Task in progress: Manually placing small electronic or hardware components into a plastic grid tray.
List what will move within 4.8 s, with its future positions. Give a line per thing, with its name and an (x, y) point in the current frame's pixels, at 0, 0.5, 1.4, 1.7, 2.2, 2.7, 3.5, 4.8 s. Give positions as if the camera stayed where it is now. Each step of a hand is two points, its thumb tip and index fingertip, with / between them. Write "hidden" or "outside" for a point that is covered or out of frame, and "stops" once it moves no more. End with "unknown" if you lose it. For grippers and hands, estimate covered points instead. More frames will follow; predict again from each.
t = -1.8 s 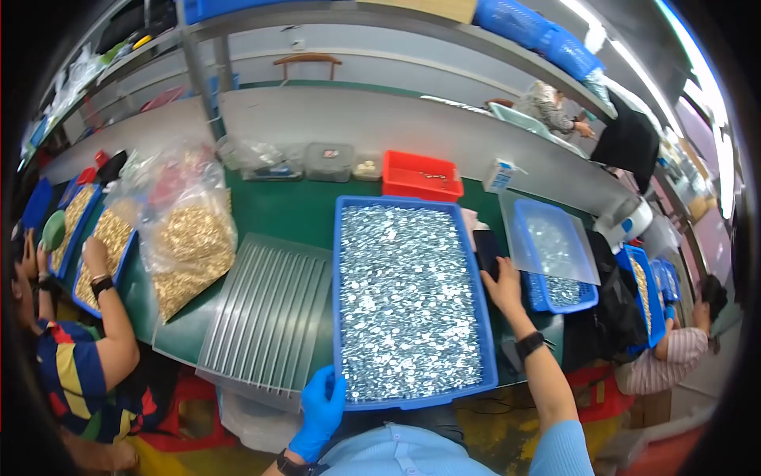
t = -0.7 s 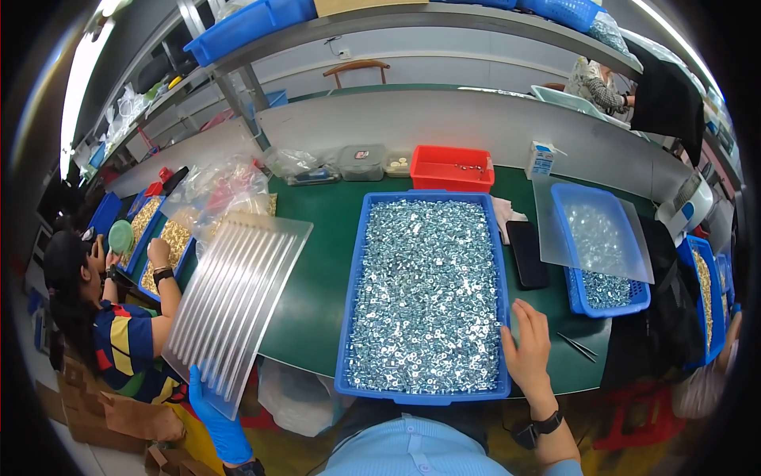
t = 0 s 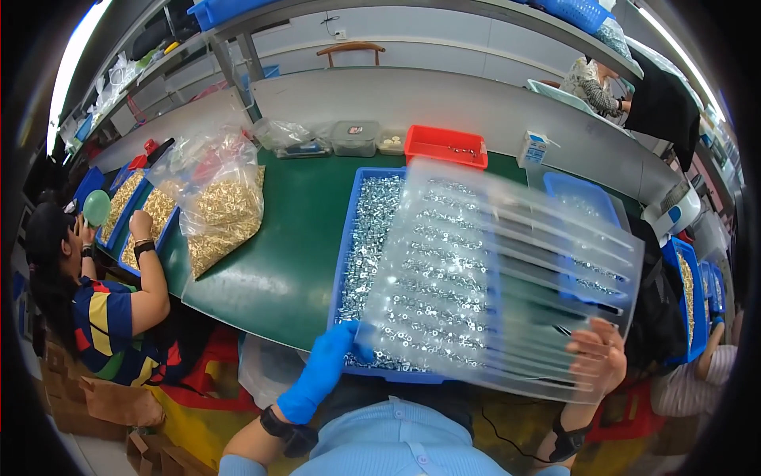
clear slotted plastic grid tray: (499, 280) (589, 247) (587, 259) (563, 267) (576, 267) (543, 301) (503, 291) (453, 287)
large blue bin of silver parts: (416, 274) (419, 272) (412, 265) (397, 260) stops
left hand: (361, 334)/(366, 326) (406, 376)/(404, 364) (383, 374)/(380, 361) (399, 382)/(405, 348) (447, 363)/(467, 350) (418, 259)/(423, 248) (375, 228)/(362, 209) (405, 231)/(405, 226)
right hand: (612, 353)/(590, 318) (643, 345)/(638, 310) (645, 353)/(639, 317) (630, 345)/(618, 311) (637, 353)/(628, 320) (621, 351)/(603, 325) (589, 308)/(565, 299) (531, 302)/(505, 291)

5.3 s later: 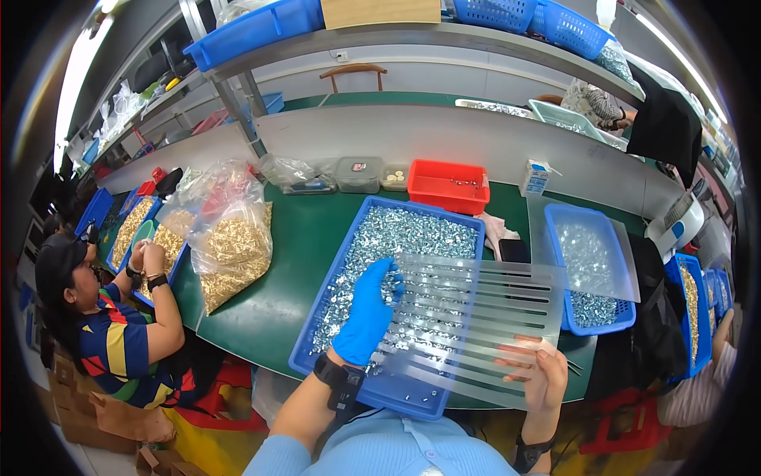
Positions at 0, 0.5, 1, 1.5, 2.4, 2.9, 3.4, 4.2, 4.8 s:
clear slotted plastic grid tray: (470, 327) (475, 324) (481, 319) (482, 320) (500, 311) (486, 309) (492, 309) stops
handful of small silver metal parts: (391, 286) (395, 279) hidden hidden hidden (372, 294) (393, 287) (432, 284) (424, 282)
left hand: (385, 263)/(392, 262) (369, 256)/(390, 259) (424, 268)/(431, 265) (434, 292)/(430, 282) (389, 300)/(380, 280) (382, 299)/(376, 286) (400, 266)/(404, 268) (418, 258)/(441, 261) (402, 267)/(395, 252)

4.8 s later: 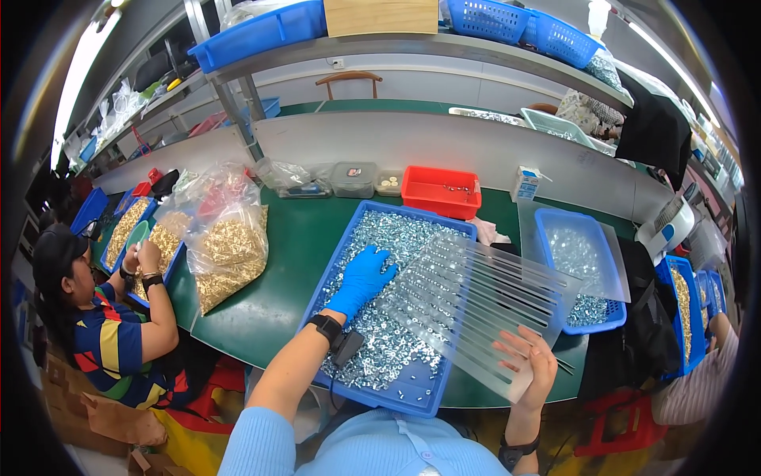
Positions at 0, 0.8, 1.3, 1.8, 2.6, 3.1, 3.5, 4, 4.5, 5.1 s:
clear slotted plastic grid tray: (483, 312) (484, 314) (484, 313) (484, 313) (487, 318) (475, 328) (466, 331) (466, 329) hidden hidden
handful of small silver metal parts: (416, 283) (407, 281) (396, 292) (410, 303) (393, 277) (385, 266) (444, 289) (438, 281) (448, 289) hidden
left hand: (395, 270)/(387, 255) (431, 289)/(429, 283) (380, 268)/(391, 277) (390, 278)/(415, 290) (396, 270)/(386, 244) (390, 272)/(387, 260) (452, 292)/(450, 283) (432, 256)/(439, 260) (434, 258)/(455, 276) (450, 314)/(451, 287)

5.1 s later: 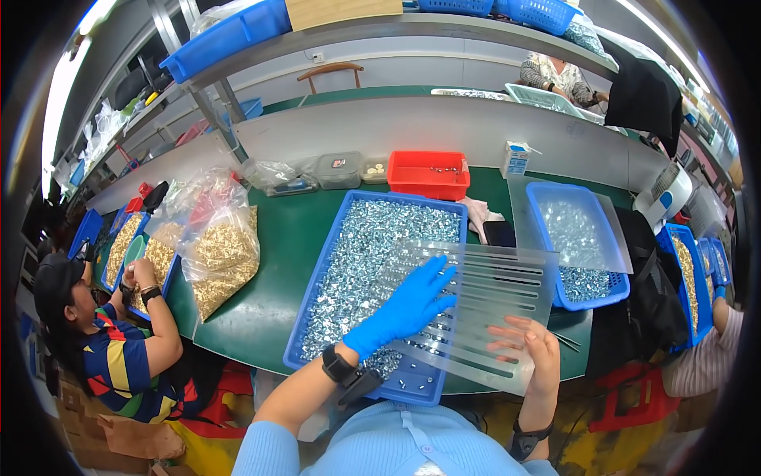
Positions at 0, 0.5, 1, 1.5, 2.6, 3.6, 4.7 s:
clear slotted plastic grid tray: hidden (459, 311) (491, 321) (456, 319) hidden (469, 321) (449, 321)
handful of small silver metal parts: hidden hidden hidden (384, 250) (409, 251) hidden (426, 255)
left hand: (446, 298)/(446, 270) (381, 274)/(378, 258) (389, 281)/(384, 263) (400, 254)/(396, 252) (395, 228)/(410, 237) (379, 298)/(374, 283) (438, 262)/(439, 258)

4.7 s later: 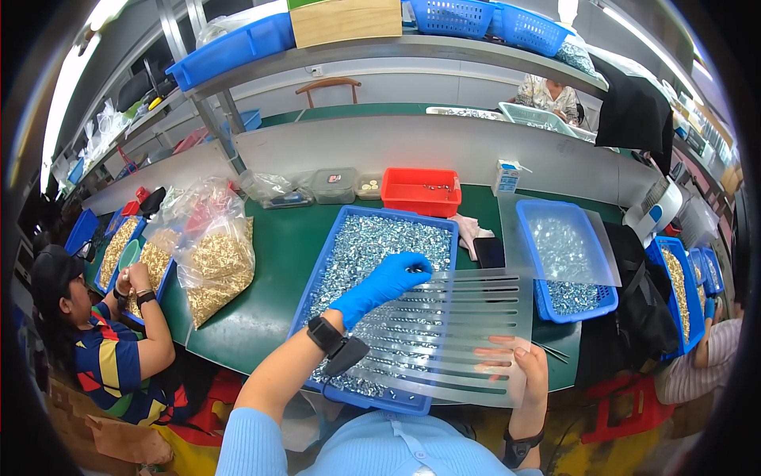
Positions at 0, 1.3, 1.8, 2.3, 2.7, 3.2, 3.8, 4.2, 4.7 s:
clear slotted plastic grid tray: (438, 333) (435, 337) (429, 338) (432, 333) (468, 332) (484, 334) (442, 317) stops
handful of small silver metal parts: (416, 270) hidden hidden hidden hidden (383, 308) (438, 285) (420, 295) (418, 293)
left hand: (427, 277)/(429, 272) (436, 303)/(434, 271) (381, 297)/(381, 279) (371, 291)/(371, 278) (373, 300)/(366, 275) (384, 313)/(381, 294) (448, 289)/(443, 283) (421, 269)/(423, 270) (407, 270)/(418, 270)
right hand: (519, 349)/(494, 338) (518, 346)/(493, 338) (517, 346)/(492, 338) (518, 346)/(493, 336) (553, 348)/(526, 337) (567, 352)/(542, 339) (505, 334)/(484, 321) (499, 338)/(483, 325) unknown

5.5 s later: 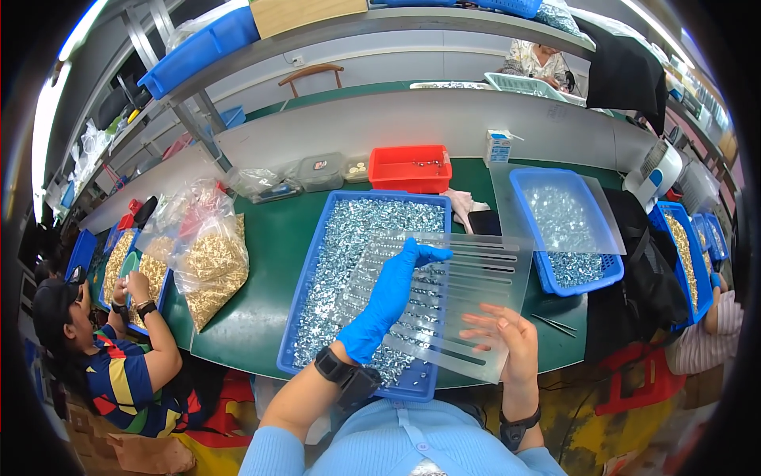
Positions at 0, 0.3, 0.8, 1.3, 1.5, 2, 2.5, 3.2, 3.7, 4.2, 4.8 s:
clear slotted plastic grid tray: (438, 302) (438, 301) (438, 299) (438, 300) (439, 301) (435, 302) (438, 300) (480, 299) (482, 292) (446, 287) (446, 287)
handful of small silver metal parts: hidden hidden hidden hidden hidden hidden hidden hidden (384, 259) (382, 261) (385, 289)
left hand: (420, 251)/(442, 260) (423, 328)/(436, 304) (404, 313)/(403, 304) (420, 311)/(412, 308) (395, 307)/(390, 315) (410, 326)/(431, 323) (411, 328)/(435, 325) (385, 243)/(368, 220) (385, 271)/(382, 253) (398, 263)/(397, 261) (393, 261)/(395, 264)

